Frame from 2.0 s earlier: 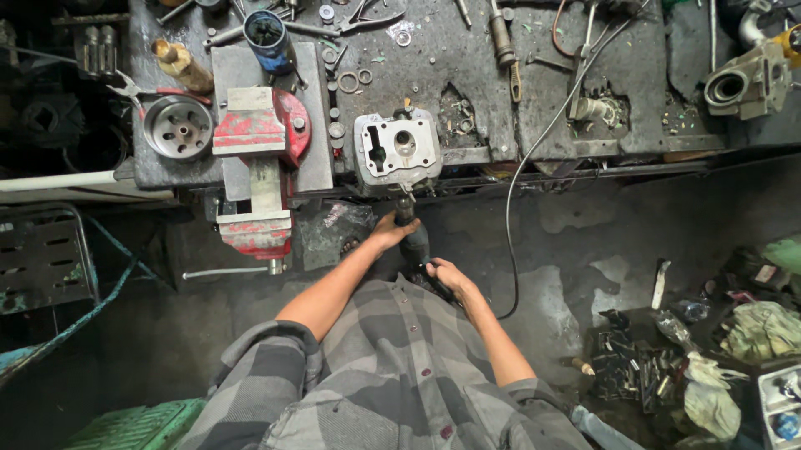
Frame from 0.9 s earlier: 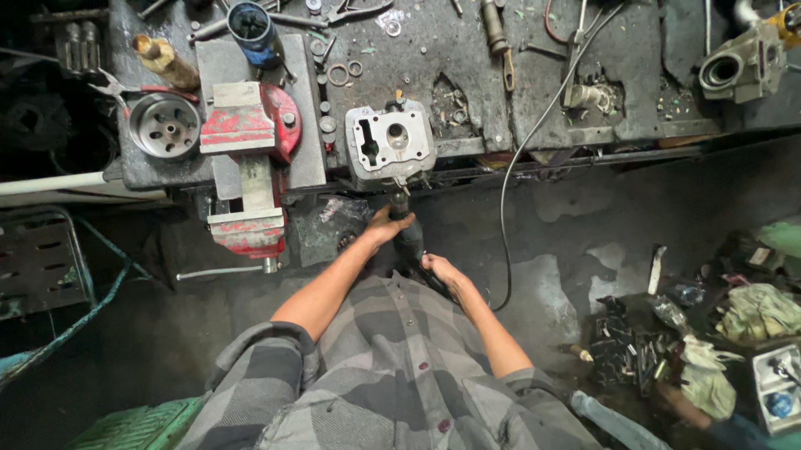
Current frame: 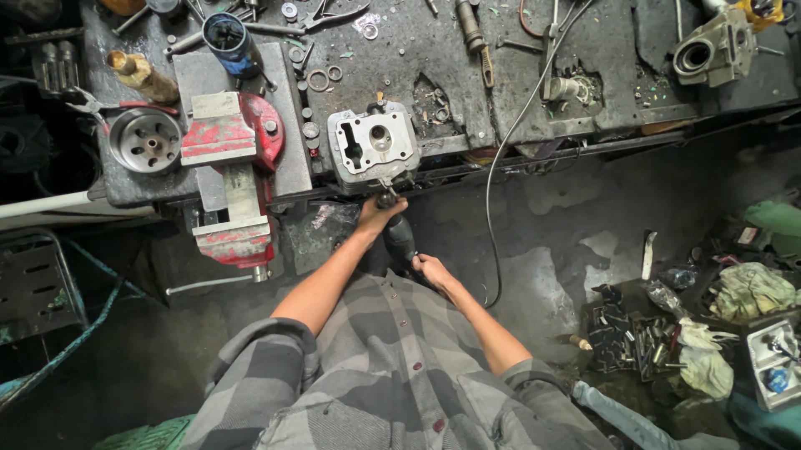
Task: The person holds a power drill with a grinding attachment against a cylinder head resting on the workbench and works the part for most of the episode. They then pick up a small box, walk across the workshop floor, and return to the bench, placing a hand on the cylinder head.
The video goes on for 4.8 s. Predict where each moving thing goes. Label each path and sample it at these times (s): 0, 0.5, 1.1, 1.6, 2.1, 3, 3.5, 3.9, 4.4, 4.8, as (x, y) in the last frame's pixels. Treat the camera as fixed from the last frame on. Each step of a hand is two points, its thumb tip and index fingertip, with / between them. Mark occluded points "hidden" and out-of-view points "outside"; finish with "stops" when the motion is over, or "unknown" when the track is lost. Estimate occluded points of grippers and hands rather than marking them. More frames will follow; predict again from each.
dark corded power drill: (399, 235) (400, 234) (399, 234) (397, 233) (398, 232) (399, 235) (411, 242) (424, 250) (431, 257) (436, 256)
left hand: (406, 203)/(401, 197) (410, 194)/(400, 189) (410, 192)/(397, 186) (406, 191)/(396, 187) (406, 187)/(399, 194) (410, 210)/(396, 195) (418, 222)/(404, 221) (431, 228)/(416, 224) (438, 228)/(427, 219) (444, 229)/(434, 222)
right hand: (412, 259)/(407, 261) (412, 258)/(408, 258) (409, 254)/(406, 257) (408, 254)/(405, 254) (409, 253)/(406, 253) (411, 256)/(410, 252) (422, 263)/(421, 260) (425, 267)/(432, 274) (301, 60)/(279, 35) (298, 62)/(294, 52)

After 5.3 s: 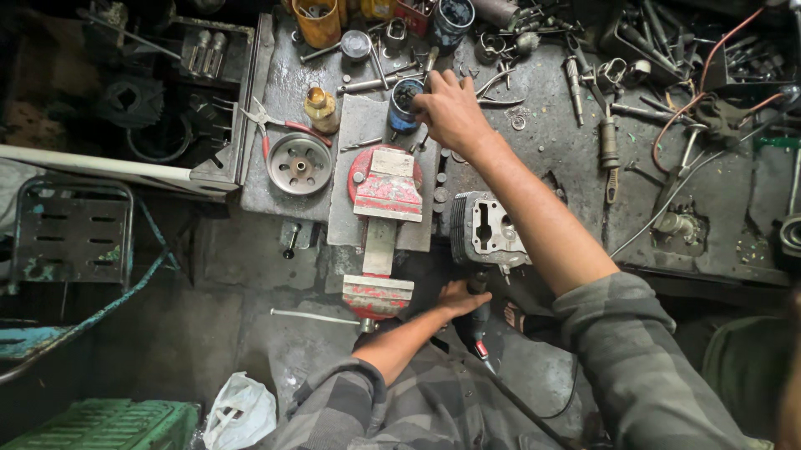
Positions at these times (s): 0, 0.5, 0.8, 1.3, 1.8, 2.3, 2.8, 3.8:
dark corded power drill: (473, 319) (471, 315) (468, 311) (467, 309) (469, 308) (461, 302) stops
left hand: (491, 296)/(479, 282) (492, 294)/(473, 280) (486, 293)/(469, 279) (486, 291)/(468, 278) (487, 290)/(472, 282) (477, 286)/(456, 274) (475, 286)/(459, 270) (479, 285)/(463, 276)
right hand: (421, 121)/(419, 110) (412, 120)/(407, 96) (429, 136)/(414, 100) (415, 119)/(407, 100) (421, 120)/(410, 96) (499, 196)/(486, 172) (493, 251)/(501, 230) (488, 233)/(503, 206)

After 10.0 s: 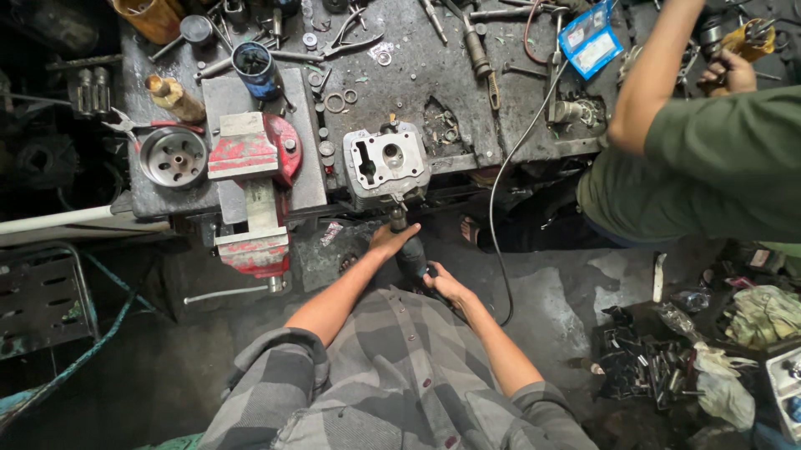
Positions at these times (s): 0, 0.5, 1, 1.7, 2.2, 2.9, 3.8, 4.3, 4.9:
left hand: (417, 228)/(403, 230) (418, 227)/(402, 228) (418, 226)/(404, 228) (417, 226)/(403, 229) (416, 227)/(400, 227) (417, 230)/(414, 224) (414, 210)/(409, 219) (419, 235)/(412, 226) (417, 231)/(406, 229)

